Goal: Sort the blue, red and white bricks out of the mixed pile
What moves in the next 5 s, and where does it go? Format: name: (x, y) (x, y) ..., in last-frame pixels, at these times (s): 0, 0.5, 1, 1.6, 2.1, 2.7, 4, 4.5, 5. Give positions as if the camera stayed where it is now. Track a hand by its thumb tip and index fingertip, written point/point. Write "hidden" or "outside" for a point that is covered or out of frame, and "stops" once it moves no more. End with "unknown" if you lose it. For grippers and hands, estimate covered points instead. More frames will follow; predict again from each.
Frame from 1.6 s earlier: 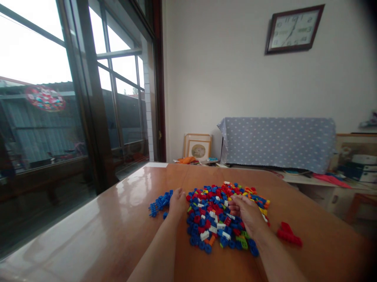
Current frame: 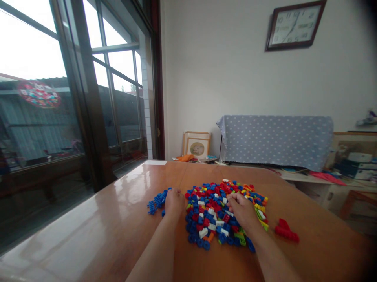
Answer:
small blue brick: hidden hidden hidden hidden hidden hidden hidden (194, 194) (182, 194)
right hand: (229, 198)/(227, 201) (230, 197)/(228, 200) (230, 197)/(228, 200) (229, 195)/(227, 199) (229, 195)/(226, 199) (229, 195)/(228, 201) (223, 199)/(222, 205) (213, 205)/(210, 203) (216, 203)/(214, 208)

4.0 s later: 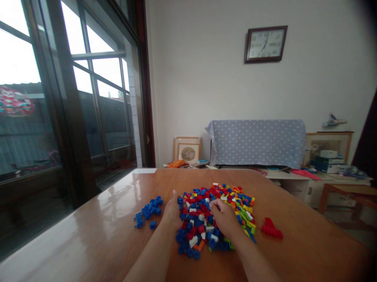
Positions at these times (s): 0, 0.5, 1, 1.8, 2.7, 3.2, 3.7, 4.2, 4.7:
small blue brick: hidden (183, 202) (171, 203) (167, 204) hidden hidden hidden hidden hidden
right hand: (212, 204)/(211, 210) (201, 212)/(199, 210) (205, 210)/(203, 214) (206, 208)/(205, 215) (208, 206)/(207, 211) (209, 208)/(208, 213) (191, 232)/(191, 225) (193, 231)/(192, 227) (201, 213)/(200, 209)

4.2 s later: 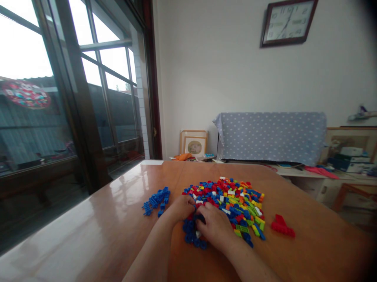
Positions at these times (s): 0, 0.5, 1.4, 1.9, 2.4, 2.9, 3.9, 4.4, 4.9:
small blue brick: hidden (202, 200) (199, 195) (194, 211) (189, 208) (202, 207) (221, 211) (224, 208) (224, 208)
left hand: (191, 210)/(195, 208) (200, 199)/(199, 198) (198, 186)/(197, 192) (193, 187)/(195, 197) (190, 185)/(194, 192) (202, 186)/(201, 190) (157, 193)/(156, 189) (174, 194)/(170, 187) (176, 204)/(173, 201)
right hand: (200, 221)/(199, 218) (208, 205)/(207, 201) (207, 203)/(205, 201) (202, 208)/(198, 204) (204, 205)/(202, 200) (209, 197)/(203, 199) (214, 203)/(214, 198) (217, 200)/(216, 195) (217, 200)/(216, 195)

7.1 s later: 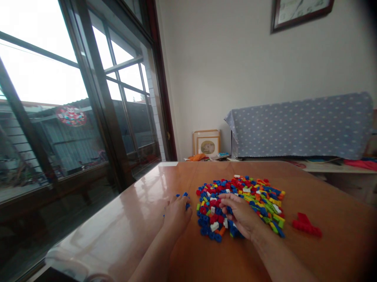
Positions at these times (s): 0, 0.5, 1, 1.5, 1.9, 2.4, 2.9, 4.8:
small blue brick: (229, 210) (231, 208) (220, 209) (195, 200) (191, 208) hidden hidden hidden
left hand: (190, 208)/(191, 205) (188, 211)/(185, 197) (209, 210)/(209, 201) (196, 204)/(198, 199) (183, 207)/(187, 200) (187, 209)/(191, 206) (220, 226)/(211, 200) (215, 186)/(211, 185)
right hand: (222, 202)/(221, 199) (223, 200)/(222, 196) (221, 192)/(217, 197) (223, 192)/(219, 197) (226, 190)/(222, 195) (233, 188)/(230, 191) (246, 185)/(243, 186) (248, 184)/(244, 186)

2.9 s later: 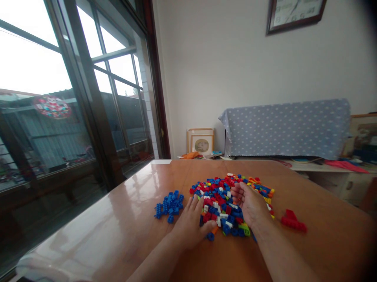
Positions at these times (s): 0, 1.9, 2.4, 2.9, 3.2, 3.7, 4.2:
left hand: (213, 225)/(204, 199) (208, 184)/(204, 183) unknown
right hand: (239, 183)/(236, 185) (241, 183)/(237, 184) (244, 182)/(240, 183) (244, 182)/(240, 183) (243, 182)/(239, 184) (246, 181)/(244, 183) (226, 194)/(223, 187)

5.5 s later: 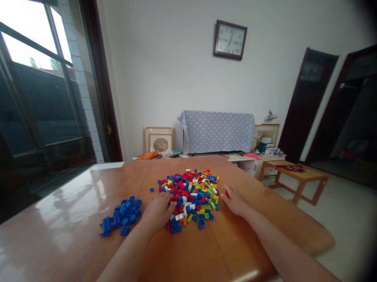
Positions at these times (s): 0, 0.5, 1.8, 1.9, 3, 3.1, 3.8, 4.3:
cluster of red bricks: (227, 193) (236, 192) (237, 194) (237, 193) (238, 195) (238, 195) (238, 195) hidden
left hand: (174, 203)/(174, 201) (174, 201)/(174, 199) (173, 200)/(173, 200) (173, 200)/(172, 199) (183, 215)/(176, 196) stops
right hand: (223, 195)/(224, 187) (235, 196)/(232, 185) (233, 194)/(239, 193) (235, 194)/(238, 193) (194, 186)/(193, 179) (182, 185)/(180, 177) (212, 185)/(210, 180) (232, 189)/(229, 188)

